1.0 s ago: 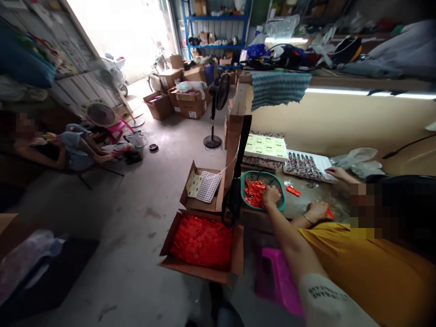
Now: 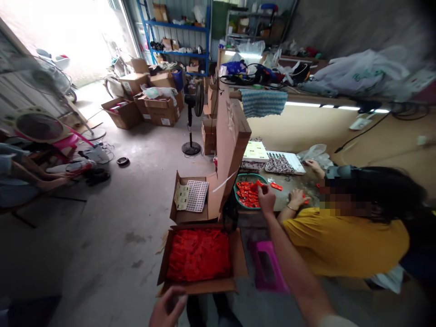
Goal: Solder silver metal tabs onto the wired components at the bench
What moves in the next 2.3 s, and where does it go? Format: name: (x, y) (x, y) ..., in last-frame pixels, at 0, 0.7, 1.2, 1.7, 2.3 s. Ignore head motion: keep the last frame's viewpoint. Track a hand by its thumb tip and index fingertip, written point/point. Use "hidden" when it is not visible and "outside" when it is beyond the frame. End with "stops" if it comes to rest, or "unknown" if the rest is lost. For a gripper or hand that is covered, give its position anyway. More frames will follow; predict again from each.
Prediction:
orange plastic component with round insert: (263, 188) (231, 294) (222, 306) (231, 290) (235, 275)
left hand: (195, 286)/(192, 283) (221, 308)/outside (206, 317)/outside (216, 290)/(231, 324) (221, 275)/(235, 304)
right hand: (256, 186)/(259, 187) (258, 273)/(241, 268) (233, 291)/(225, 309) (246, 277)/(230, 294) (246, 262)/(237, 286)

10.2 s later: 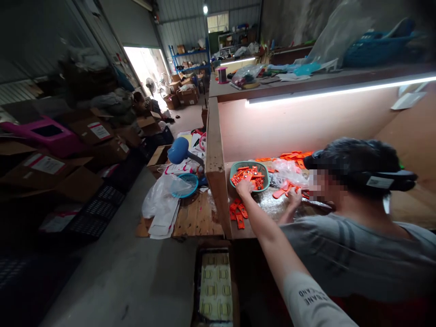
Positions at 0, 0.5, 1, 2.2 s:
orange plastic component with round insert: hidden hidden (251, 221) outside

